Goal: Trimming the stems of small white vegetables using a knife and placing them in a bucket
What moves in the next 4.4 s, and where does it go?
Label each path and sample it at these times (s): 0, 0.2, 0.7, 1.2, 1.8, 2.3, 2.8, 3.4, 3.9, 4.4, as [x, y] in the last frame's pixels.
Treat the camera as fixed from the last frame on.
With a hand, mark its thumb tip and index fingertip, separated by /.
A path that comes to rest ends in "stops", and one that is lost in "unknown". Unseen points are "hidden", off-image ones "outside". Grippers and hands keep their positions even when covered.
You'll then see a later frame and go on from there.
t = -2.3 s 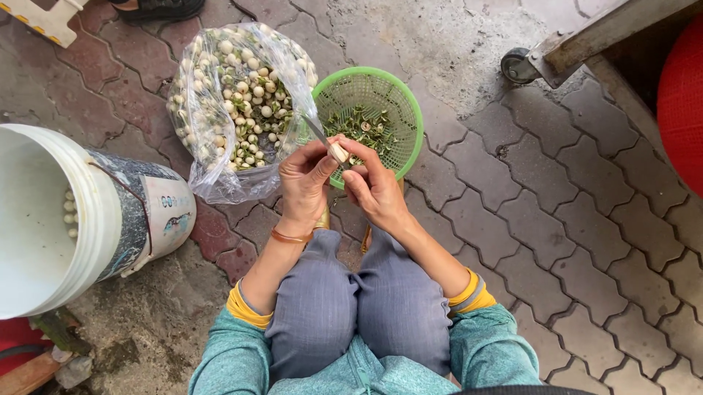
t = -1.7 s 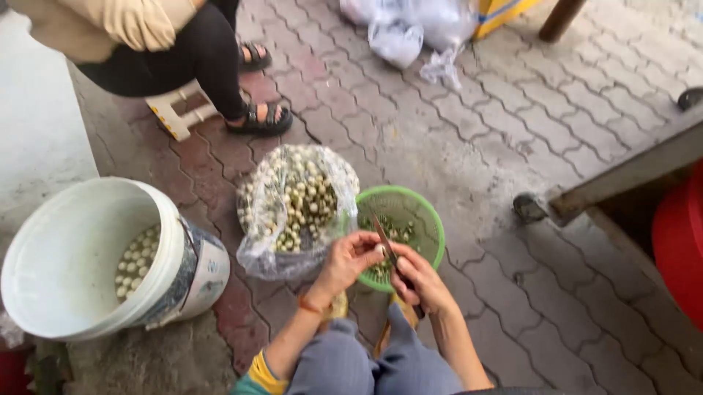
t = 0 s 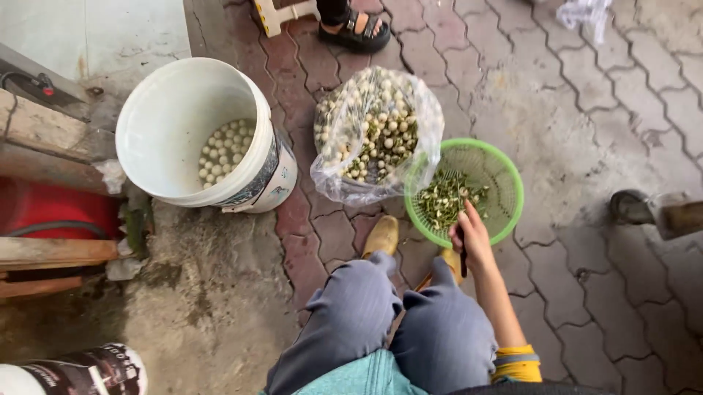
small knife with dark handle: [461, 239] [450, 221] [441, 201] [428, 187] [434, 172] [474, 193] [461, 201] [453, 242] [445, 235] [448, 214]
small white eggplant with brown blemish: hidden [141, 153] [425, 161] [418, 178] [427, 180] [447, 172] [426, 182] hidden hidden [423, 212]
small round white eggplant: hidden hidden hidden hidden hidden hidden hidden hidden [377, 168] [438, 210]
left hand: [33, 152]/[33, 134] [171, 154]/[144, 130] [417, 163]/[420, 147] [416, 184]/[420, 166] [426, 186]/[428, 169] [439, 177]/[446, 157] [420, 180]/[426, 167] [332, 188]/[336, 187] [380, 172]/[379, 163] [435, 216]/[437, 201]
right hand: [462, 213]/[467, 200] [445, 194]/[443, 171] [440, 183]/[435, 151] [430, 200]/[428, 166] [437, 192]/[439, 164] [474, 200]/[475, 176] [464, 203]/[457, 181] [452, 220]/[451, 200] [444, 214]/[441, 196] [447, 225]/[454, 195]

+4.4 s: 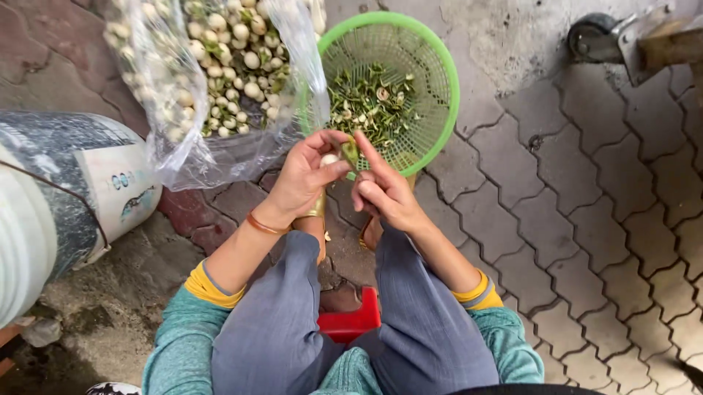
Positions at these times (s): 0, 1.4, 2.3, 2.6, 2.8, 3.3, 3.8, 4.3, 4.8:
small knife with dark handle: [358, 167] [375, 137] [388, 153] [368, 165] [382, 156] [366, 163] [383, 173] [395, 161] [405, 161]
small white eggplant with brown blemish: [328, 161] [328, 171] [323, 158] [325, 163] [326, 162] [330, 160] [335, 174] hidden hidden
left hand: [346, 163]/[342, 136] [347, 170]/[355, 147] [343, 155]/[346, 133] [341, 159]/[345, 148] [344, 161]/[351, 148] [352, 167]/[348, 143] [345, 161]/[351, 143] [328, 232]/[332, 226] [332, 226]/[331, 225]
right hand: [361, 183]/[358, 132] [388, 157]/[373, 146] [380, 164]/[384, 123] [370, 176]/[355, 145] [385, 161]/[375, 132] [377, 172]/[364, 140] [386, 159]/[383, 122] [394, 152]/[378, 129] [404, 154]/[388, 136]

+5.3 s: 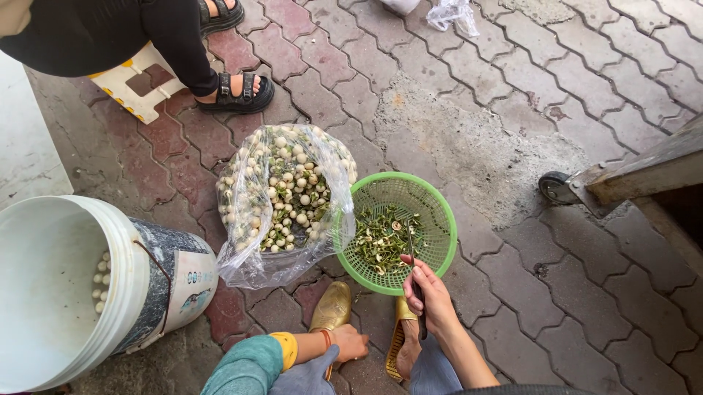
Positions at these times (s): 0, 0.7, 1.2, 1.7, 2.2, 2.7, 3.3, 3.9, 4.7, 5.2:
small knife with dark handle: [415, 276] [418, 292] [406, 300] [397, 304] [391, 302] [389, 298] [365, 295] [363, 271] [380, 274] [383, 283]
small round white eggplant: hidden hidden hidden [283, 261] hidden hidden [339, 278] [344, 288] hidden hidden
small round white eggplant: hidden hidden hidden hidden hidden hidden [348, 256] [347, 270] [362, 273] [356, 266]
left hand: [359, 354]/[359, 354] [286, 243]/[286, 240] [299, 253]/[294, 249] [289, 241]/[291, 231] [287, 239]/[282, 237] [290, 244]/[289, 239] [344, 261]/[347, 252] [356, 273]/[360, 263] [373, 271]/[380, 269] [369, 270]/[370, 262]
right hand: [413, 270]/[401, 258] [415, 271]/[410, 254] [402, 268]/[395, 255] [388, 272]/[383, 253] [382, 275]/[373, 264] [380, 273]/[372, 263] [361, 283]/[357, 254] [366, 284]/[361, 256] [381, 281]/[380, 271] [379, 286]/[370, 260]

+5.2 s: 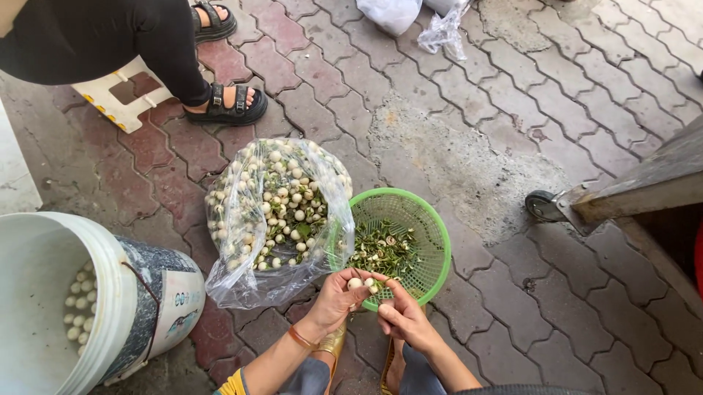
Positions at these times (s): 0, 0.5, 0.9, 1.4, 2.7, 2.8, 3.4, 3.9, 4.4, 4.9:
small knife with dark handle: [384, 302] [388, 283] [403, 296] [369, 290] [380, 309] [374, 310] [370, 289] [382, 293] [380, 286] [399, 308]
small round white eggplant: [356, 284] [367, 286] [367, 267] [364, 281] hidden hidden [343, 284] [351, 289] [346, 276] [345, 283]
small round white eggplant: hidden hidden hidden hidden [297, 253] [320, 258] [363, 278] [372, 284] [367, 274] [363, 276]
left hand: [370, 289]/[370, 280] [386, 286]/[382, 285] [364, 273]/[368, 258] [359, 284]/[366, 276] [299, 242]/[297, 238] [320, 257]/[321, 251] [361, 284]/[367, 274] [374, 289]/[377, 279] [372, 282]/[367, 267] [362, 279]/[364, 263]
right hand: [381, 305]/[370, 277] [394, 297]/[392, 280] [398, 278]/[394, 254] [377, 305]/[370, 275] [369, 286]/[364, 263] [363, 291]/[359, 264] [373, 300]/[366, 275] [381, 291]/[379, 285] [384, 291]/[372, 265] [394, 287]/[391, 258]

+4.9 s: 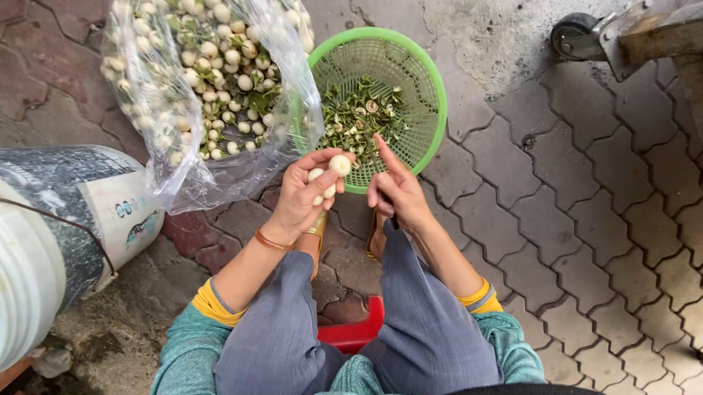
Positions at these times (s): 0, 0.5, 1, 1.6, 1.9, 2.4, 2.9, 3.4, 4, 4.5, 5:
small knife with dark handle: [386, 197] [342, 179] [387, 188] [377, 186] [379, 193] [386, 202] [350, 190] [367, 187] [362, 172] [374, 208] [342, 172]
small round white eggplant: [317, 177] [326, 195] hidden hidden hidden hidden hidden hidden hidden hidden hidden
small round white eggplant: [339, 166] [338, 167] [28, 215] hidden hidden hidden hidden hidden hidden hidden hidden
small round white eggplant: hidden hidden hidden hidden hidden [230, 121] [339, 171] [352, 177] [354, 183] [338, 169] [351, 182]
left hand: [338, 171]/[340, 149] [328, 172]/[341, 163] [70, 216]/[37, 195] [272, 134]/[273, 121] [272, 139]/[275, 127] [241, 127]/[239, 113] [333, 175]/[336, 163] [352, 179]/[357, 169] [342, 174]/[347, 167] [337, 172]/[342, 157] [348, 191]/[340, 174]
right hand: [379, 175]/[375, 137] [352, 192]/[343, 164] [375, 159]/[373, 132] [366, 159]/[363, 134] [366, 166]/[360, 141] [371, 168]/[366, 141] [347, 193]/[339, 166] [364, 187]/[352, 166] [376, 190]/[362, 166] [372, 187]/[362, 154] [352, 197]/[348, 162]

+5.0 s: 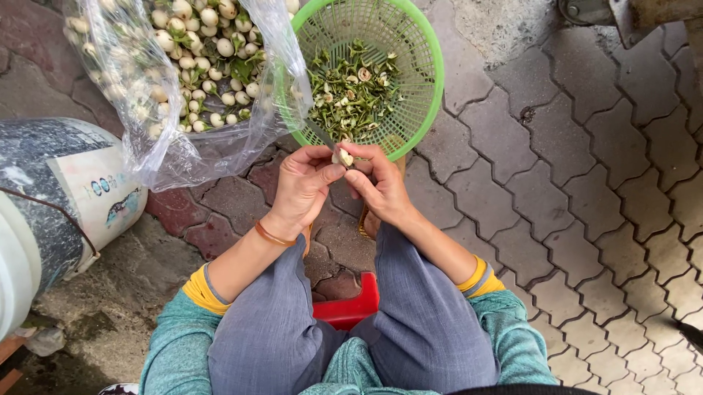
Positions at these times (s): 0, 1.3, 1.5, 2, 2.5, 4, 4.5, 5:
small knife with dark handle: [334, 146] [357, 149] [376, 141] [379, 161] [350, 160] hidden hidden hidden
small round white eggplant: [344, 157] [343, 160] [319, 172] hidden hidden hidden hidden hidden
small round white eggplant: hidden hidden hidden hidden [330, 126] hidden hidden [320, 111]
left hand: [341, 167]/[332, 148] [337, 164]/[343, 145] [313, 171]/[324, 148] [240, 91]/[237, 86] [324, 130]/[326, 114] unknown
right hand: [345, 173]/[340, 136] [370, 157]/[355, 146] [379, 136]/[368, 117] [368, 132]/[359, 113] [344, 153]/[339, 114] [389, 120]/[414, 56] unknown

